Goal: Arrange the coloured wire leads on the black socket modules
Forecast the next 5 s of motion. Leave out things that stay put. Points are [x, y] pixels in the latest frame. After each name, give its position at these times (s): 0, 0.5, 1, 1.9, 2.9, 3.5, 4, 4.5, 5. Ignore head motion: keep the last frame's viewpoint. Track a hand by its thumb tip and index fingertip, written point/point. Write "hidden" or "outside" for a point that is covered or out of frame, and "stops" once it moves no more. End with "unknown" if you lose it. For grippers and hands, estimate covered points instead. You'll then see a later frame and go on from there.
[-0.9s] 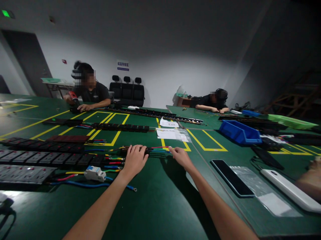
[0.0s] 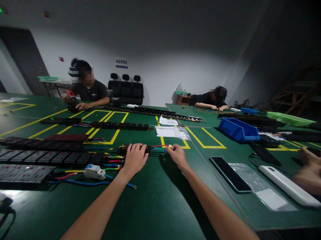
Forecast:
right hand: [167, 147]/[171, 151] [169, 143]/[170, 149] [167, 144]/[171, 149] [167, 145]/[171, 151] [171, 142]/[173, 147] [175, 144]/[176, 142] [171, 143]/[171, 142] [171, 143]/[169, 147] [171, 144]/[169, 151]

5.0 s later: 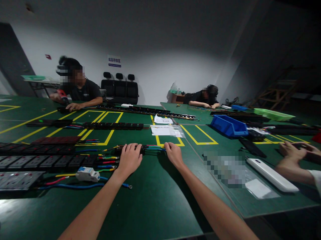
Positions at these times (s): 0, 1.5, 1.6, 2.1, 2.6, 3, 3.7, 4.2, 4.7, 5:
right hand: [166, 142]/[164, 150] [166, 141]/[164, 140] [166, 142]/[164, 140] [164, 143]/[162, 141] [161, 145]/[159, 143] [160, 146]/[159, 148] [161, 145]/[161, 146] [163, 146]/[167, 154] [161, 146]/[168, 155] [161, 143]/[169, 150]

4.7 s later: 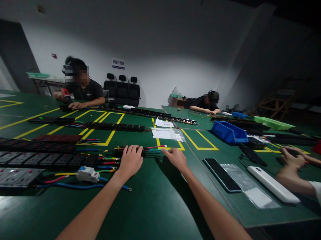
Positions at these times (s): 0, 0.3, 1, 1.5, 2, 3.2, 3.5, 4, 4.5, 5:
left hand: [141, 156]/[143, 148] [141, 156]/[143, 148] [141, 156]/[143, 148] [141, 156]/[143, 148] [145, 156]/[149, 150] [146, 160]/[153, 149] [147, 161]/[154, 150] [148, 160]/[154, 150] [153, 157]/[156, 151] [152, 159]/[157, 152]
right hand: [162, 149]/[169, 158] [163, 146]/[170, 153] [163, 149]/[168, 154] [163, 146]/[169, 154] [169, 143]/[170, 152] [163, 146]/[167, 153] stops

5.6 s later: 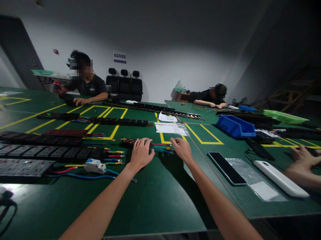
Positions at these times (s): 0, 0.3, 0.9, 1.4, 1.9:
left hand: [152, 149]/[152, 141] [153, 148]/[154, 142] [159, 144]/[156, 147] [160, 144]/[155, 147] [155, 143]/[156, 144]
right hand: [171, 139]/[172, 145] [165, 142]/[163, 145] [165, 142]/[163, 142] [163, 147]/[162, 149] [166, 144]/[161, 142]

